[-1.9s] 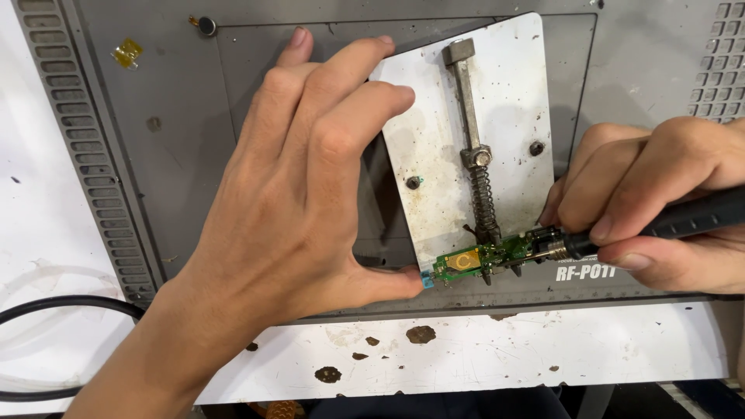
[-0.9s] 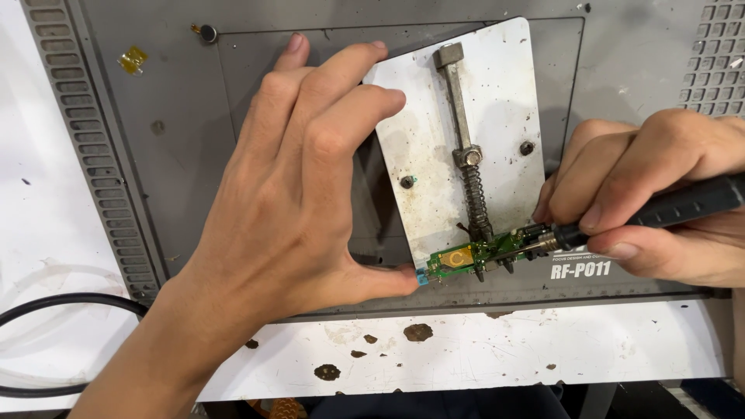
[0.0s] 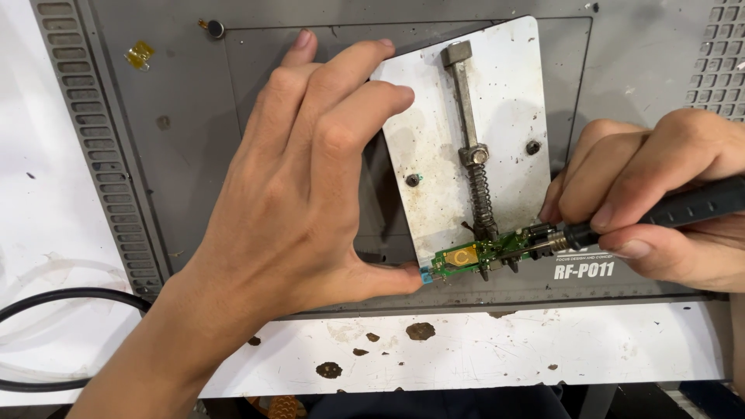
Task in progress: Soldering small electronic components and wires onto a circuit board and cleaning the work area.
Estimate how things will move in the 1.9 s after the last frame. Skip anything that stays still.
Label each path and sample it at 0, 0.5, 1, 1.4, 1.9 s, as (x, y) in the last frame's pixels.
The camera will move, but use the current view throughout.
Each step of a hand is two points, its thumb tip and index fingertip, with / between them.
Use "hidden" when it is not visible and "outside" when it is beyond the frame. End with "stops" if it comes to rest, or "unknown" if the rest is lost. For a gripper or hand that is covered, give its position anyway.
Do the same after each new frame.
left hand: (473, 271)/(391, 107) (469, 275)/(391, 107) (465, 274)/(391, 104) (464, 274)/(393, 104) (455, 273)/(391, 104)
right hand: (619, 239)/(612, 213) (604, 243)/(604, 223) (605, 254)/(606, 227) (611, 251)/(608, 227) (611, 250)/(608, 226)

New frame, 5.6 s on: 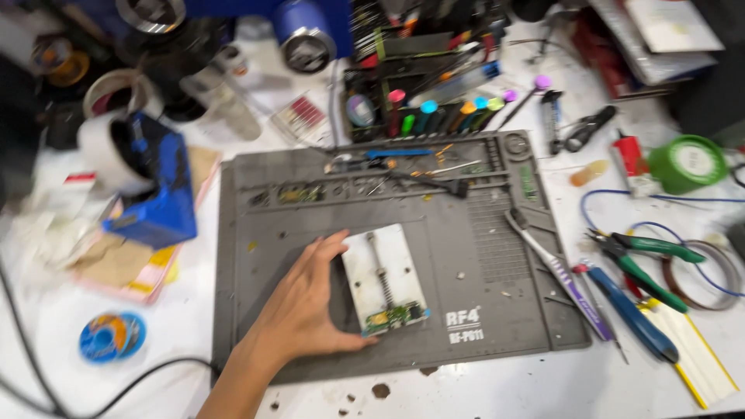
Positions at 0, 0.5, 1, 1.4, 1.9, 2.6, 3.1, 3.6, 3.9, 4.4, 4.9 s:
white and purple toothbrush: (561, 275) (561, 275) (561, 275) (559, 270) (618, 278) (625, 285) (588, 288) (583, 291) (580, 293) (442, 311) (437, 314)
clear plastic squeeze bottle: (236, 113) (236, 113) (236, 113) (236, 113) (236, 113) (235, 194) (306, 330) (326, 329) (321, 331) (220, 346) (226, 359)
left hand: (373, 345)/(344, 246) (366, 344)/(341, 268) (362, 343)/(338, 270) (364, 347)/(341, 235) (330, 275)/(315, 220) (263, 203)/(234, 187) (337, 342)/(317, 310) (347, 341)/(325, 314) (344, 341)/(321, 314) (216, 380)/(236, 336) (232, 388)/(225, 336)

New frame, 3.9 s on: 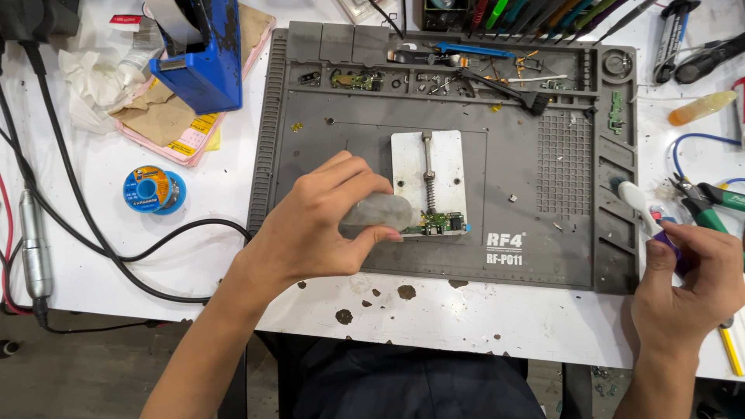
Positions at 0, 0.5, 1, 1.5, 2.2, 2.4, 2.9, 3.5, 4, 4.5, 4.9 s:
white and purple toothbrush: (660, 235) (497, 229) (491, 232) (518, 234) (527, 228) (518, 229) (486, 226) (489, 231) (477, 228) (523, 221) (513, 223)
clear plastic squeeze bottle: (380, 214) (275, 209) (278, 226) (331, 233) (383, 220) (376, 221) (303, 215) (352, 229) (353, 229) (369, 228) (371, 228)
left hand: (399, 231)/(381, 198) (272, 238)/(287, 209) (284, 251)/(275, 209) (350, 247)/(331, 205) (400, 227)/(394, 205) (396, 233)/(387, 206) (319, 243)/(291, 203) (367, 246)/(357, 205) (371, 242)/(354, 214) (389, 236)/(376, 210) (393, 233)/(376, 215)
right hand: (657, 232)/(669, 227) (537, 236)/(498, 225) (520, 233)/(493, 229) (528, 244)/(512, 235) (538, 234)/(527, 223) (532, 235)/(518, 226) (511, 229)/(488, 226) (510, 233)/(492, 229) (502, 228)/(483, 229) (546, 223)/(525, 216) (532, 224)/(513, 220)

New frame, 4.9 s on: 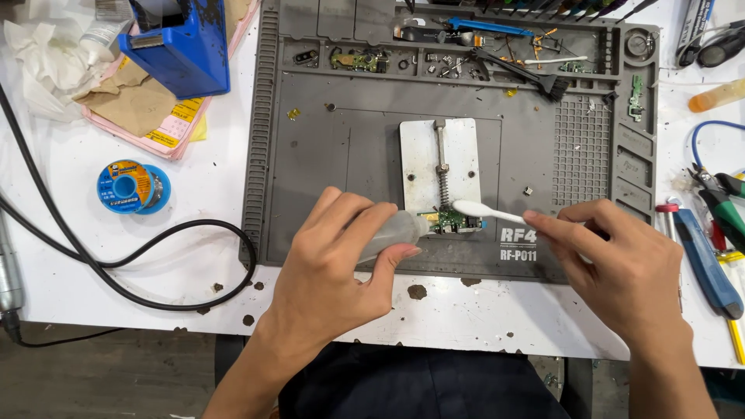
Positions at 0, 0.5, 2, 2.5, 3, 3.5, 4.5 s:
white and purple toothbrush: (531, 221) (524, 221) (504, 219) (509, 218) (530, 222) (551, 226) (530, 221)
clear plastic squeeze bottle: (387, 234) (332, 239) (326, 253) (316, 254) (316, 255) (340, 257) (386, 229)
left hand: (409, 238)/(391, 220) (352, 262)/(316, 218) (350, 268)/(318, 227) (341, 272)/(300, 235) (339, 273)/(304, 237) (362, 276)/(333, 232) (403, 237)/(400, 210)
right hand: (550, 221)/(530, 218) (539, 223)/(514, 219) (528, 219)/(511, 221) (539, 217)/(516, 216) (557, 227)/(524, 227) (569, 234)/(545, 227) (555, 217)/(532, 214)

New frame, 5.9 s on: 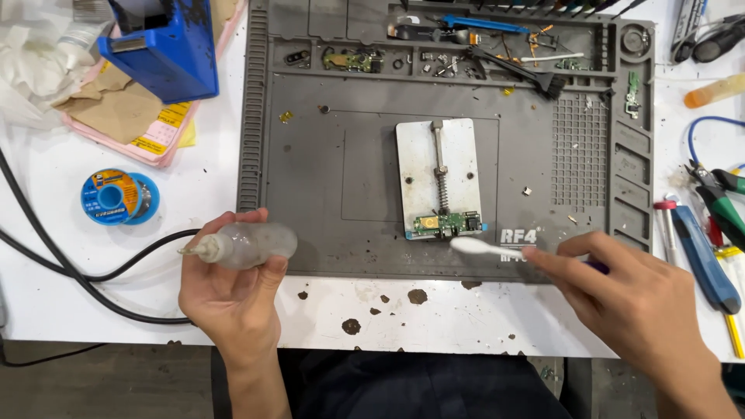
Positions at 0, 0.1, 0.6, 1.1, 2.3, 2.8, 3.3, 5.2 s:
white and purple toothbrush: (533, 256) (532, 246) (533, 250) (512, 258) (533, 248) (547, 270) (533, 297) hidden
clear plastic squeeze bottle: (248, 244) (249, 247) (262, 243) (167, 149) (191, 152) stops
left hand: (286, 254)/(229, 223) (286, 253)/(231, 223) (296, 245)/(245, 218) (198, 162)/(141, 117) (266, 295)/(237, 290) (243, 290)/(256, 269) (230, 287)/(257, 268) outside
right hand: (547, 256)/(529, 250) (546, 248)/(532, 244) (549, 256)/(534, 248) (522, 259)/(512, 247) (536, 256)/(525, 242) (547, 276)/(529, 261) (534, 295)/(518, 278) unknown

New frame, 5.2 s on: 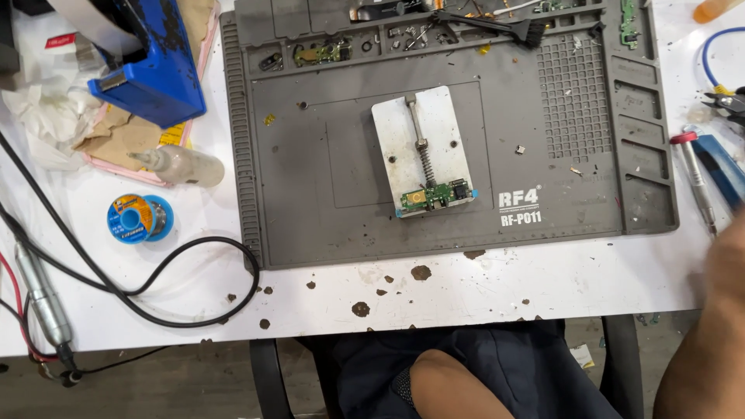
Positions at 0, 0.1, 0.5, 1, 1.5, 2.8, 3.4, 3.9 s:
clear plastic squeeze bottle: (185, 166) (185, 166) (185, 166) (185, 166) (185, 166) (613, 155) (597, 147) (596, 145)
left hand: outside/(534, 389) outside/(548, 399) outside/(470, 351) (371, 120)/(391, 122) (211, 162)/(101, 161) (523, 253)/(518, 244) stops

